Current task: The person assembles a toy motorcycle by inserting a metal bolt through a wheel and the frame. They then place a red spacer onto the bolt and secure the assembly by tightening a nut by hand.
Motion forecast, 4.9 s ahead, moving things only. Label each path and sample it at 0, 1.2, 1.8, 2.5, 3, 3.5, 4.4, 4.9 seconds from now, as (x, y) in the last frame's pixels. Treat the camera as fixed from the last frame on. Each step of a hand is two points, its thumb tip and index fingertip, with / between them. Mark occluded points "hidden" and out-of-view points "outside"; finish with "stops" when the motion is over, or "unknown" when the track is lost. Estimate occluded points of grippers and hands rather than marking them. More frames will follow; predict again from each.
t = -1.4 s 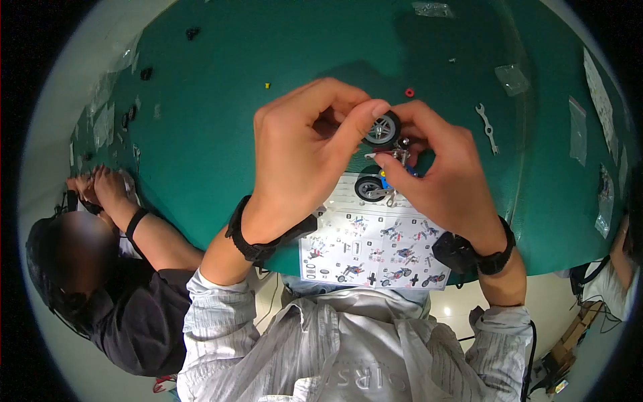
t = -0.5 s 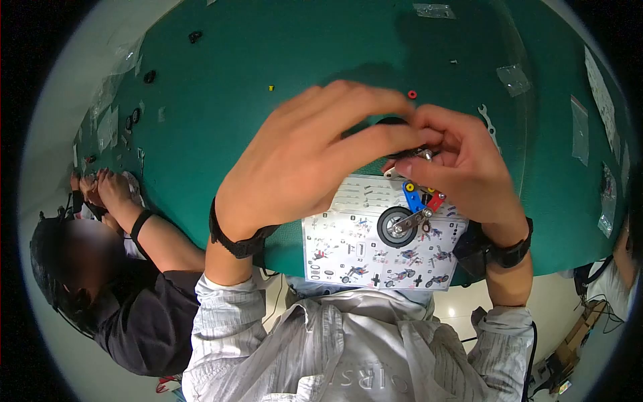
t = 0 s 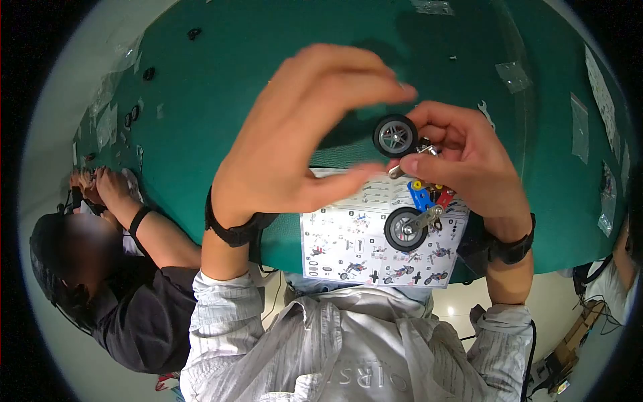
toy motorcycle frame: (422, 197) (421, 210) (412, 190) (408, 210) (416, 217) (417, 212) (417, 218) (415, 221)
black wheel with gray hub: (395, 136) (389, 153) (400, 146) (393, 139) (398, 162) (401, 150) (394, 157) (399, 157)
left hand: (371, 159)/(391, 88) (381, 197)/(401, 153) (374, 175)/(399, 133) (386, 200)/(403, 139) (370, 206)/(390, 124) (367, 209)/(396, 122) (356, 210)/(390, 117) (351, 220)/(383, 117)
right hand: (406, 167)/(396, 141) (401, 175)/(393, 144) (411, 164)/(407, 131) (406, 178)/(400, 139) (406, 186)/(403, 143) (405, 184)/(404, 142) (404, 199)/(391, 137) (403, 197)/(395, 150)

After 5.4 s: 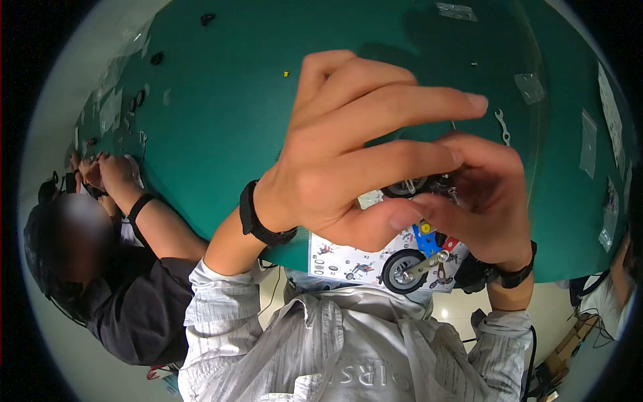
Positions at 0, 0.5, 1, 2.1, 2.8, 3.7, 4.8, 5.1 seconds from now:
toy motorcycle frame: (428, 235) (445, 219) (441, 226) (447, 212) (454, 205) (449, 211) (437, 169) (427, 147)
black wheel with gray hub: (407, 184) (435, 150) (427, 162) (434, 146) (444, 139) (434, 157) (409, 127) (412, 113)
left hand: (411, 235)/(427, 136) (391, 205)/(418, 110) (410, 224)/(431, 105) (383, 209)/(420, 103) (391, 230)/(426, 106) (418, 234)/(438, 114) (420, 148)/(406, 117) (415, 145)/(416, 87)
right hand: (422, 205)/(420, 162) (434, 189)/(426, 145) (437, 188)/(427, 149) (438, 179)/(428, 134) (443, 168)/(430, 120) (442, 178)/(431, 132) (438, 160)/(459, 116) (431, 171)/(442, 122)

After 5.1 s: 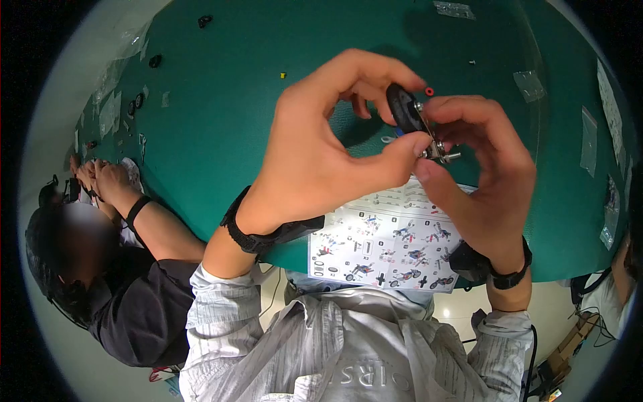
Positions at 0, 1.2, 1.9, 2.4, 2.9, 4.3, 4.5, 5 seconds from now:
toy motorcycle frame: (420, 143) (405, 131) (403, 121) (400, 126) (406, 152) (406, 164) (407, 160) (411, 175)
black wheel with gray hub: (403, 109) (435, 130) (438, 133) (446, 121) (449, 122) (434, 125) (432, 120) (442, 122)
left hand: (407, 141)/(406, 83) (417, 149)/(420, 93) (415, 155)/(413, 91) (395, 135)/(395, 98) (408, 137)/(398, 111) (410, 145)/(404, 127) (410, 144)/(397, 122) (422, 151)/(431, 122)
right hand: (425, 167)/(434, 117) (450, 143)/(453, 125) (453, 144)/(455, 133) (456, 139)/(458, 107) (456, 135)/(458, 99) (446, 140)/(433, 108) (446, 138)/(435, 109) (451, 147)/(435, 129)

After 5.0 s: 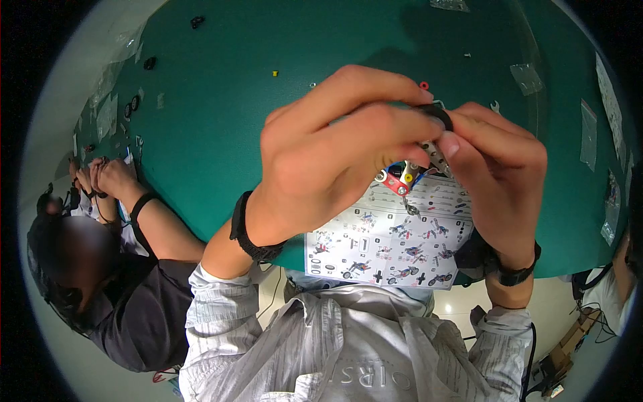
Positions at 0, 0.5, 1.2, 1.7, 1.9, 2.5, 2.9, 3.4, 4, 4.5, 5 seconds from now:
toy motorcycle frame: (404, 174) (408, 178) (415, 130) (428, 148) (425, 148) (419, 151) (408, 145) (370, 234) (440, 207) (467, 145) (503, 109)
black wheel with gray hub: (436, 118) (437, 129) (444, 126) (442, 128) (445, 118) (431, 125) (432, 120) (386, 251) (438, 152) (492, 90) (537, 68)
left hand: (416, 148)/(424, 118) (420, 163)/(412, 123) (417, 155)/(406, 135) (411, 136)/(399, 133) (404, 131)/(394, 121) (407, 136)/(390, 134) (394, 130)/(383, 128) (353, 76)/(345, 87) (275, 114)/(278, 100) (280, 151)/(282, 144) (352, 116)/(351, 105)
right hand: (446, 144)/(430, 125) (449, 145)/(434, 125) (460, 136)/(457, 104) (458, 135)/(457, 104) (459, 130)/(457, 93) (436, 134)/(433, 98) (437, 129)/(434, 95) (417, 245)/(375, 237) (445, 166)/(436, 137) (498, 102)/(498, 75) (540, 78)/(539, 60)

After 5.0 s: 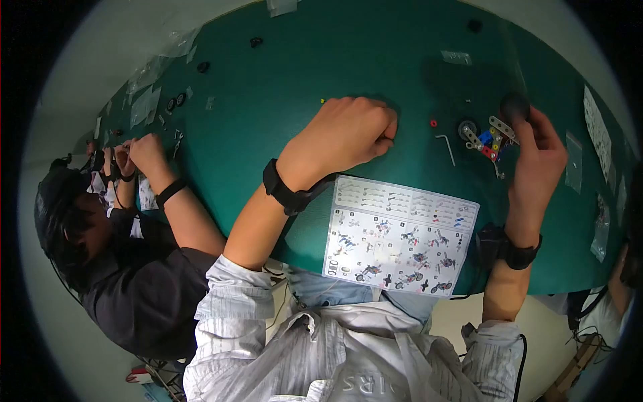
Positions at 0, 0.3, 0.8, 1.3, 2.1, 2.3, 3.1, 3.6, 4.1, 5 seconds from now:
toy motorcycle frame: (489, 141) (489, 140) (495, 140) (463, 160) (455, 163) (456, 159) (452, 167) (454, 159) (456, 162) (454, 157)
black wheel with gray hub: (514, 109) (511, 107) (515, 109) (477, 127) (468, 123) (469, 124) (462, 131) (469, 124) (471, 124) (464, 130)
red spacer: (433, 123) (433, 123) hidden hidden hidden (463, 131) (454, 141) (462, 132) (466, 133) (453, 140)
left hand: (382, 143)/(382, 134) (378, 139)/(379, 127) (424, 122)/(431, 117) (457, 141)/(467, 129) (438, 138)/(462, 125) (385, 131)/(395, 122) (435, 137)/(442, 125) (367, 133)/(367, 126) (442, 153)/(435, 146) (439, 141)/(442, 132)
right hand: (516, 115)/(517, 102) (514, 114)/(515, 102) (517, 114)/(520, 102) (476, 137)/(479, 113) (469, 135)/(469, 118) (472, 134)/(473, 119) (461, 141)/(464, 125) (471, 133)/(473, 120) (473, 133)/(474, 118) (468, 141)/(467, 126)

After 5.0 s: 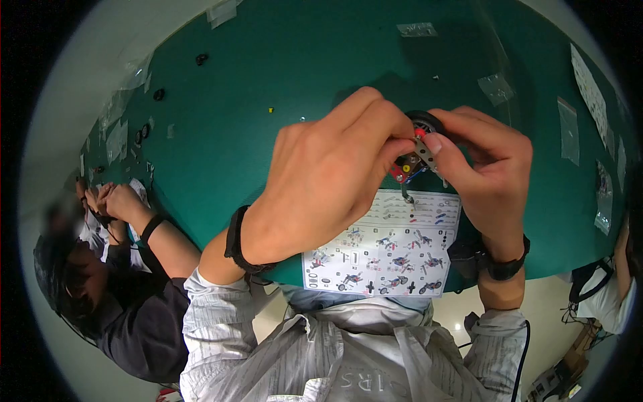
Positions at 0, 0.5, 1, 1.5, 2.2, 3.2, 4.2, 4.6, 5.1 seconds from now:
toy motorcycle frame: (413, 164) (405, 167) (416, 191) (420, 210) (414, 209) (412, 127) (418, 133) (406, 151) (425, 146)
black wheel with gray hub: (423, 128) (414, 127) (416, 143) (417, 159) (422, 160) (413, 156) (415, 162) (408, 161) (403, 134)
red spacer: (420, 133) (414, 131) (415, 151) (417, 168) hidden hidden hidden hidden (402, 142)
left hand: (392, 146)/(393, 136) (391, 136)/(379, 112) (391, 165)/(391, 145) (404, 175)/(394, 156) (402, 186)/(409, 152) (377, 155)/(395, 128) (385, 169)/(390, 139) (385, 171)/(407, 136) (377, 150)/(392, 120)
right hand: (429, 141)/(427, 121) (421, 131)/(414, 122) (420, 147)/(414, 139) (422, 165)/(416, 159) (422, 173)/(413, 159) (427, 174)/(437, 150) (421, 170)/(431, 147) (417, 174)/(438, 156) (416, 156)/(425, 121)

